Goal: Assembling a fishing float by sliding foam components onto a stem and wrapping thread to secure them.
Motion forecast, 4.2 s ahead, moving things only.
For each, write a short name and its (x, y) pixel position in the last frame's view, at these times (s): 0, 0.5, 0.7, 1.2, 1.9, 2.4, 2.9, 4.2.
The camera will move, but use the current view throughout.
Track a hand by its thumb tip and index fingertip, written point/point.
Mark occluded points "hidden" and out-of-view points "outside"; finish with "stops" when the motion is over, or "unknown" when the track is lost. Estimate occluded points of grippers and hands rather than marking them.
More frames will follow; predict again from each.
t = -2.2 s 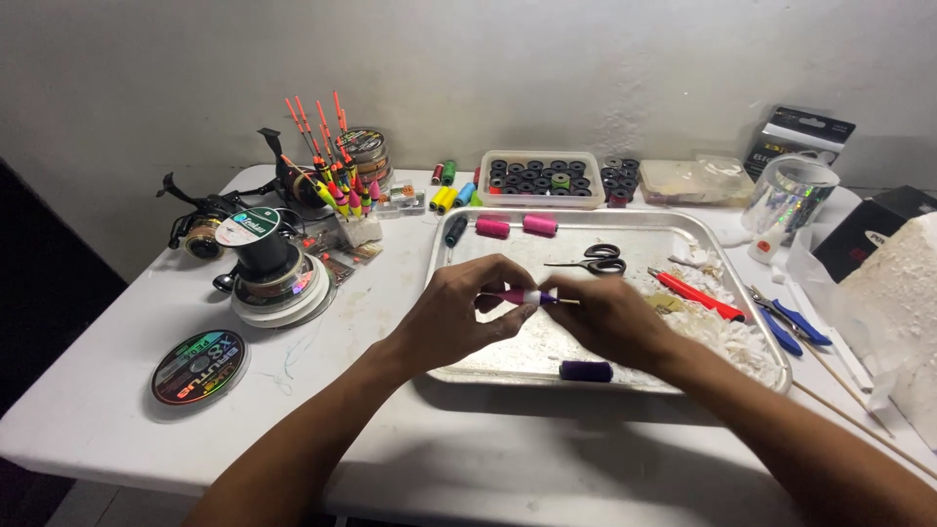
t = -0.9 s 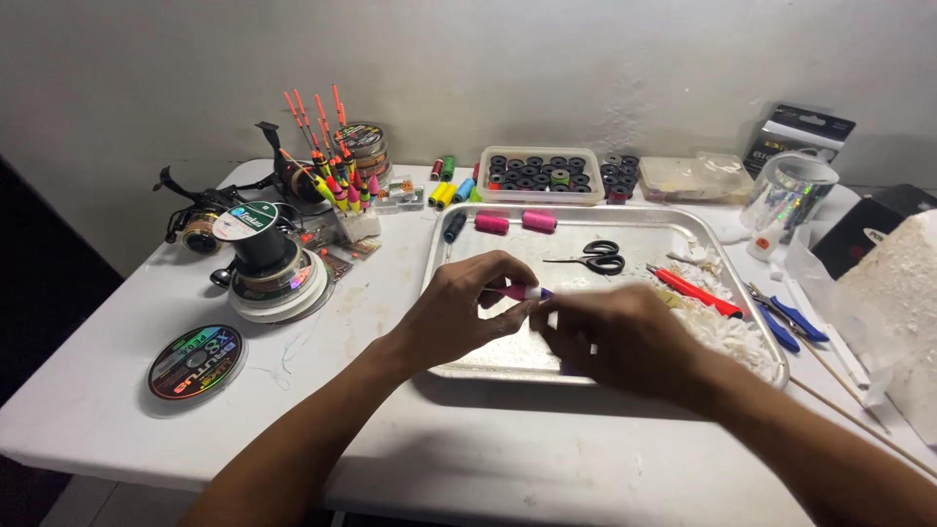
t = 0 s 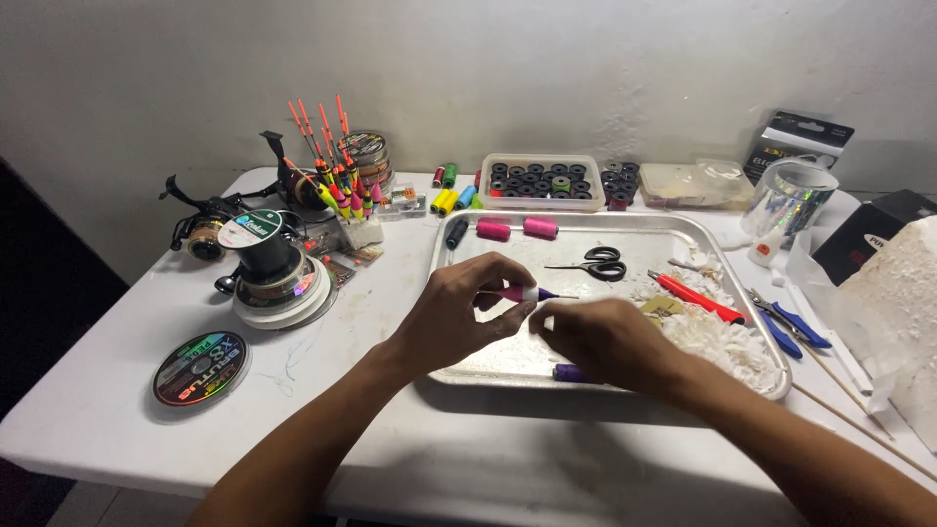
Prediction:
right hand: (544, 328)/(548, 328) (546, 318)/(546, 311) (542, 345)/(541, 349) (541, 352)/(538, 351) (561, 293)/(557, 294) (552, 320)/(547, 317) (543, 335)/(537, 334) (551, 310)/(546, 306)

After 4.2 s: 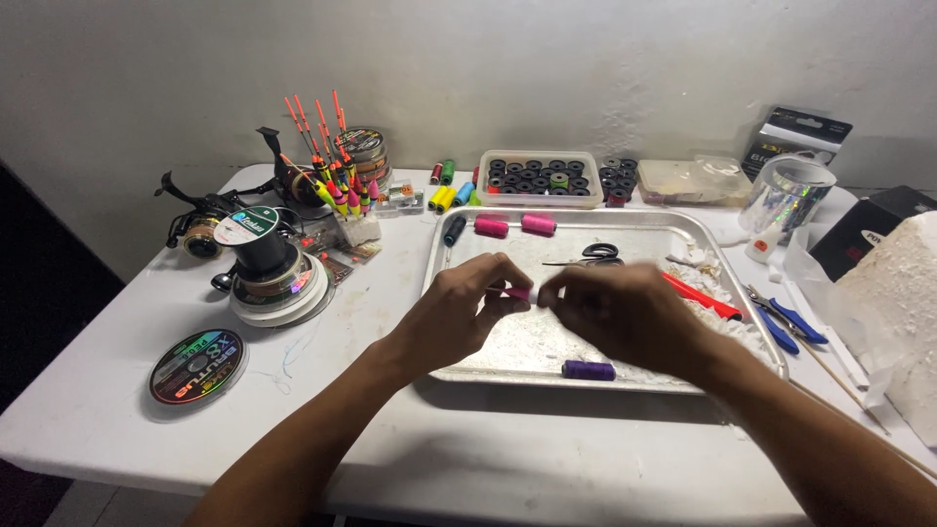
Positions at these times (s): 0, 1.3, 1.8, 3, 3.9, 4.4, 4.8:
pink, white and purple fishing float: (527, 296) (539, 304) (527, 269) (546, 301) (533, 281) (519, 263) (531, 270)
left hand: (526, 304)/(530, 287) (533, 307)/(536, 297) (522, 280)/(523, 262) (537, 301)/(538, 288) (525, 286)/(531, 264) (513, 262)/(523, 255) (525, 274)/(533, 262)
right hand: (551, 307)/(546, 303) (546, 283)/(543, 285) (538, 312)/(528, 314) (555, 268)/(548, 265) (538, 317)/(535, 321) (531, 298)/(543, 239) (535, 289)/(529, 264)

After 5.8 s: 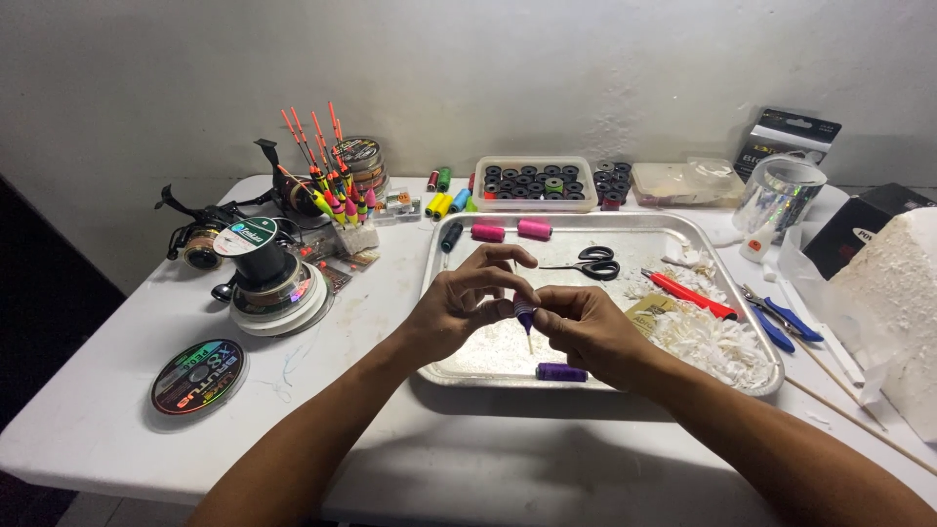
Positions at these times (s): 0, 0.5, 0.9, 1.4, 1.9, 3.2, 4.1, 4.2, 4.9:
pink, white and purple fishing float: (523, 309) (534, 285) (535, 282) (529, 280) (532, 283) (545, 293) stops
left hand: (518, 309)/(537, 293) (512, 283)/(511, 251) (531, 327)/(524, 299) (529, 320)/(519, 294) (533, 326)/(523, 302) (545, 336)/(536, 311) stops
right hand: (525, 307)/(517, 312) (531, 297)/(530, 279) (538, 298)/(538, 279) (548, 293)/(542, 286) (559, 299)/(549, 292) (571, 305)/(563, 302) stops

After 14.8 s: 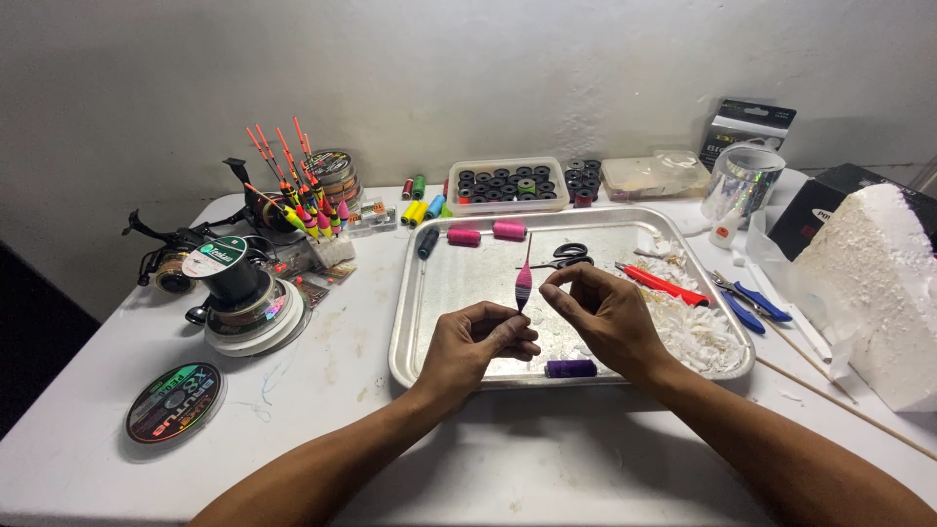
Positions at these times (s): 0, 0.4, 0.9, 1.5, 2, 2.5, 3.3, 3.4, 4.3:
pink, white and purple fishing float: (523, 287) (527, 286) (526, 286) (527, 283) (526, 283) (528, 285) (533, 289) (533, 289) (537, 264)
purple thread spool: (571, 369) (571, 369) (571, 369) (571, 369) (571, 369) (571, 369) (571, 369) (571, 369) (590, 367)
left hand: (526, 319)/(530, 321) (526, 319)/(532, 322) (525, 317)/(533, 321) (524, 316)/(532, 318) (523, 316)/(533, 319) (522, 315)/(534, 319) (525, 321)/(539, 325) (526, 321)/(540, 326) (577, 372)/(583, 353)
right hand: (546, 291)/(545, 288) (547, 291)/(545, 288) (546, 291)/(545, 289) (546, 291)/(545, 289) (546, 291)/(546, 288) (546, 291)/(545, 289) (542, 290)/(528, 285) (542, 290)/(526, 286) (546, 267)/(532, 260)

